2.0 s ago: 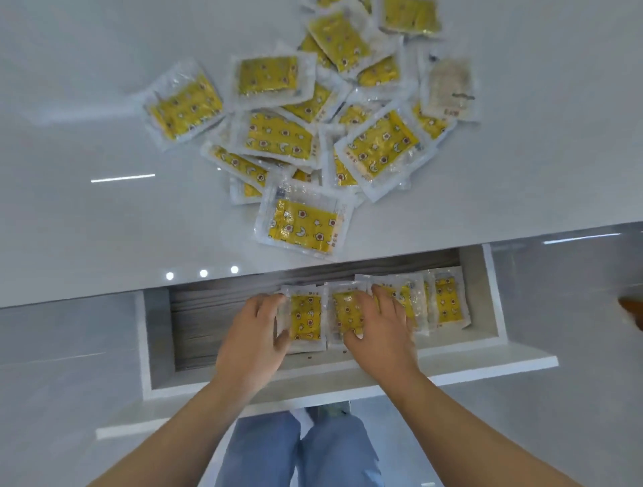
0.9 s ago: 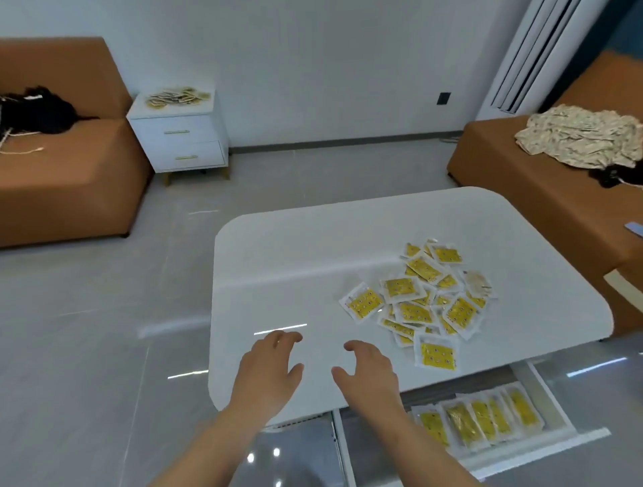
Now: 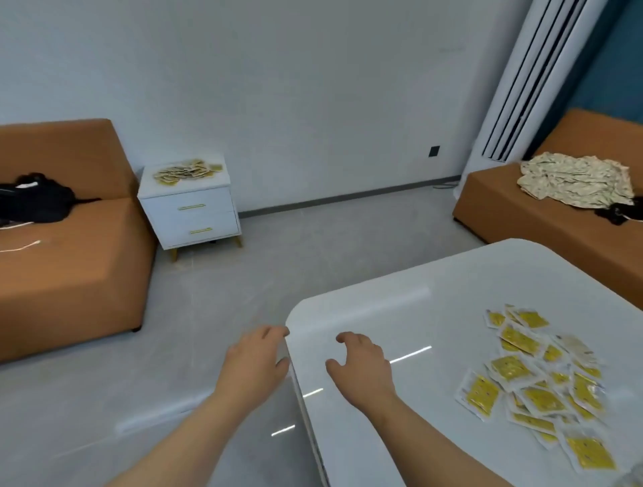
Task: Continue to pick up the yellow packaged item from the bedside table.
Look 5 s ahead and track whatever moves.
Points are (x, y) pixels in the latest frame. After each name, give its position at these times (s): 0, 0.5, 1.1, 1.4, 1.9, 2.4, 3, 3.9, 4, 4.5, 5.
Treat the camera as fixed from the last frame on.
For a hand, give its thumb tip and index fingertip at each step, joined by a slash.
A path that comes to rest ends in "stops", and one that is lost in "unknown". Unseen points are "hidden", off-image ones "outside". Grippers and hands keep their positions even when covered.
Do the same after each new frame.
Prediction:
bunch of yellow packets: hidden hidden (176, 173) (176, 173) (176, 173) (176, 173) (175, 173) (165, 154) (164, 151) (188, 130) (210, 150)
bunch of yellow packets: hidden hidden (209, 169) (209, 169) (209, 169) (209, 169) (200, 169) (187, 156) (185, 154) (203, 141) (235, 166)
left hand: (288, 351)/(288, 322) (202, 231)/(205, 215) (180, 160)/(182, 153) (167, 142)/(170, 137) (170, 144)/(171, 142) (177, 156)/(170, 157) (179, 162)/(169, 169) (162, 145)/(161, 148) (160, 142)/(160, 144) (182, 121)/(185, 123) (205, 139)/(209, 139)
right hand: (329, 353)/(335, 329) (228, 235)/(238, 221) (198, 161)/(203, 158) (180, 143)/(186, 142) (183, 145)/(187, 145) (192, 154)/(206, 158) (186, 162)/(194, 163) (186, 141)/(189, 145) (185, 139)/(188, 142) (201, 126)/(202, 125) (231, 147)/(235, 147)

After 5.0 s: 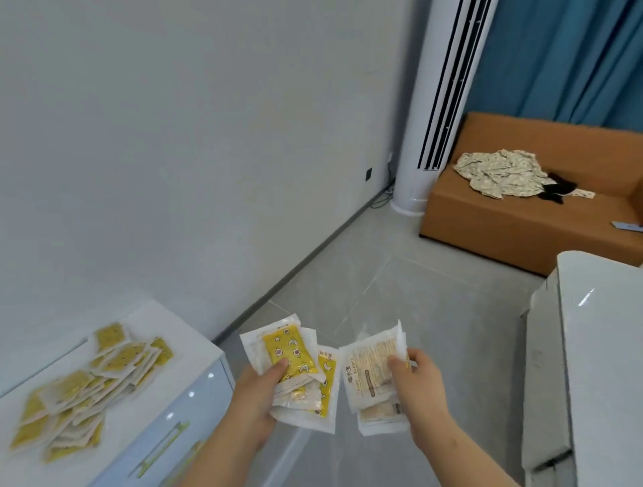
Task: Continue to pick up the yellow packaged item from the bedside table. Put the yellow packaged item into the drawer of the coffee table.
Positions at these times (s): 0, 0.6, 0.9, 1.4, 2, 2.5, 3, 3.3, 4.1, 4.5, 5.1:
bunch of yellow packets: (293, 370) outside outside outside outside outside outside outside outside outside outside
bunch of yellow packets: (375, 377) outside outside outside outside outside outside outside outside outside outside
left hand: (289, 363)/(293, 354) outside outside outside outside outside outside outside outside outside outside
right hand: (393, 360)/(389, 351) outside outside outside outside outside outside outside outside outside outside

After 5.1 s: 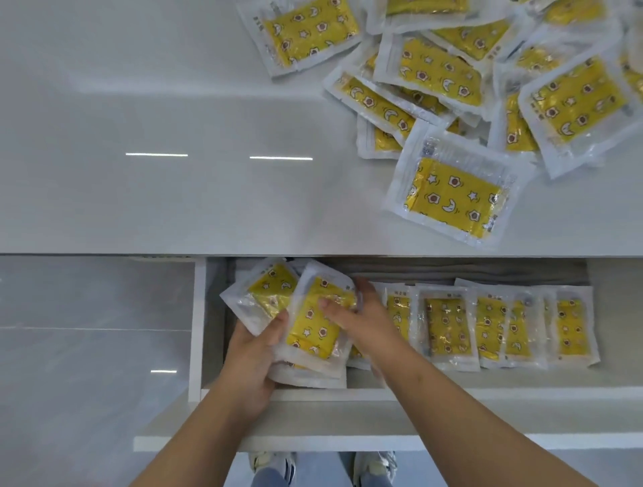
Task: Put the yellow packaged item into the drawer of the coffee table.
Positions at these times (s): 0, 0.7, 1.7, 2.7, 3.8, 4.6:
bunch of yellow packets: (293, 319) (275, 316) (294, 312) (254, 317) (270, 329) (279, 325)
bunch of yellow packets: (362, 346) (346, 325) (350, 339) (347, 318) (332, 331) (334, 329)
left hand: (291, 312)/(292, 295) (280, 314)/(261, 295) (281, 300)/(275, 280) (264, 352)/(294, 296) (265, 309)/(266, 283) (298, 341)/(301, 284)
right hand: (314, 296)/(335, 272) (344, 300)/(346, 280) (322, 291)/(335, 254) (348, 293)/(359, 255) (334, 312)/(339, 290) (327, 325)/(333, 280)

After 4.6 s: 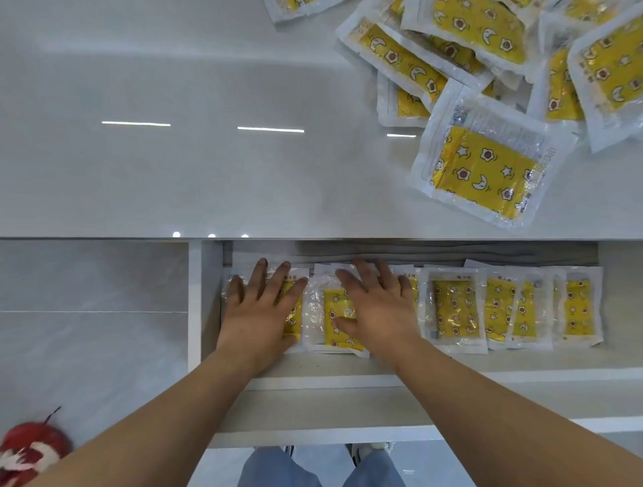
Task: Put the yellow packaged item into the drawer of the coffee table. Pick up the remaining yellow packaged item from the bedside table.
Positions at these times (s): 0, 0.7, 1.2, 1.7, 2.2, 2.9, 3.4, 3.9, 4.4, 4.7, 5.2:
bunch of yellow packets: (281, 309) (280, 308) (274, 304) (260, 308) (260, 308) (260, 308) hidden hidden hidden hidden hidden
left hand: (301, 326)/(304, 266) (303, 329)/(311, 273) (314, 329)/(309, 281) (311, 293)/(311, 245) (292, 320)/(307, 283) unknown
right hand: (333, 309)/(338, 261) (343, 309)/(360, 259) (345, 315)/(355, 316) (336, 306)/(350, 273) (358, 318)/(361, 274) unknown

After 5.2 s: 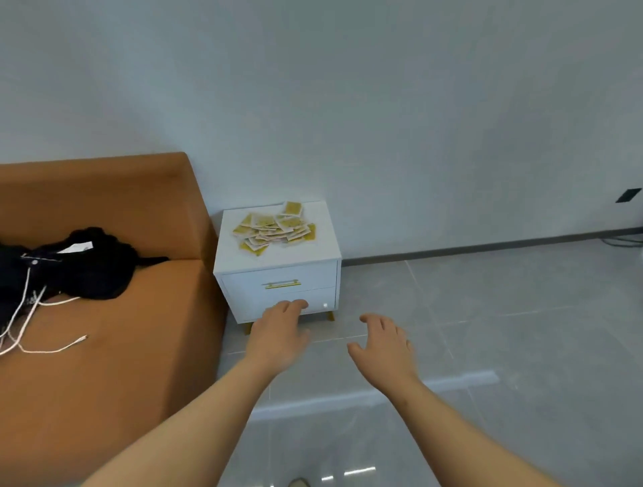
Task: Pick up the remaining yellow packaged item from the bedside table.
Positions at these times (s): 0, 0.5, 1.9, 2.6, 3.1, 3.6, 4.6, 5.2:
bunch of yellow packets: (263, 222) (263, 222) (263, 222) (264, 223) (249, 225) (252, 217) (246, 207) (256, 218)
bunch of yellow packets: (291, 223) (291, 223) (285, 220) (292, 229) (291, 213) (280, 216) (291, 200) (291, 222)
left hand: (307, 329)/(307, 301) (278, 219)/(278, 207) (272, 225)/(271, 225) (268, 224)/(262, 222) (255, 223)/(247, 223) (257, 221)/(250, 219) (252, 207)/(250, 207) (263, 219)/(260, 218)
right hand: (356, 344)/(363, 316) (295, 223)/(299, 216) (275, 217)/(286, 221) (286, 230)/(300, 217) (292, 210)/(292, 209) (281, 211)/(288, 212) (291, 197)/(296, 202) (295, 219)/(299, 220)

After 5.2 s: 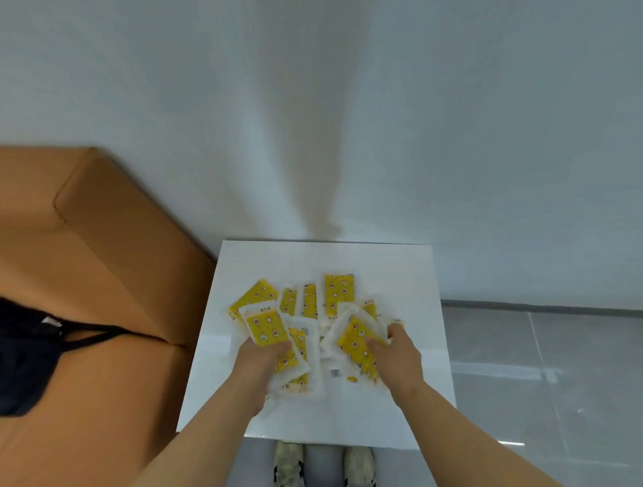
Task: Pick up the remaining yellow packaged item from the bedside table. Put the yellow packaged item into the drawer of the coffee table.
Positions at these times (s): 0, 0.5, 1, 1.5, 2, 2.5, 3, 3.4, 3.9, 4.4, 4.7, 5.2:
bunch of yellow packets: (275, 339) (276, 330) outside hidden hidden hidden hidden hidden hidden hidden hidden hidden
bunch of yellow packets: (359, 341) (361, 317) outside hidden hidden hidden hidden hidden hidden hidden hidden hidden
left hand: (292, 342)/(286, 332) (286, 332)/(286, 318) outside unknown
right hand: (368, 335)/(377, 336) (374, 310)/(383, 323) outside unknown

